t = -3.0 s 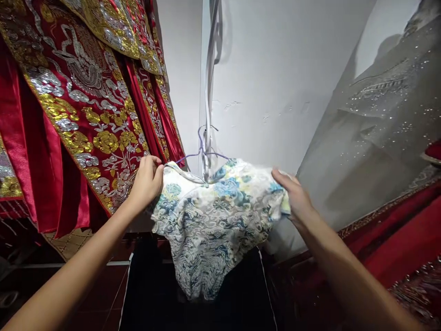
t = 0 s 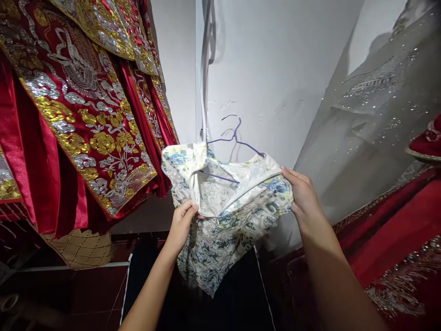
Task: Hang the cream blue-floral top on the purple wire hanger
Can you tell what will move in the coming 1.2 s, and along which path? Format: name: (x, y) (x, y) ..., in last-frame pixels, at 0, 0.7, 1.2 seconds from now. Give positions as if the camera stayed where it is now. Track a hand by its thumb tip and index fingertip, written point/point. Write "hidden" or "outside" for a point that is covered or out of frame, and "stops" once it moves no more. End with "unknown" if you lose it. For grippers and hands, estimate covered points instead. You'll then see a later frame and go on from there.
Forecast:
cream blue-floral top: (222, 219) (203, 222) (200, 223)
left hand: (199, 204)/(201, 213) (206, 228)/(211, 235) (204, 231)/(209, 241)

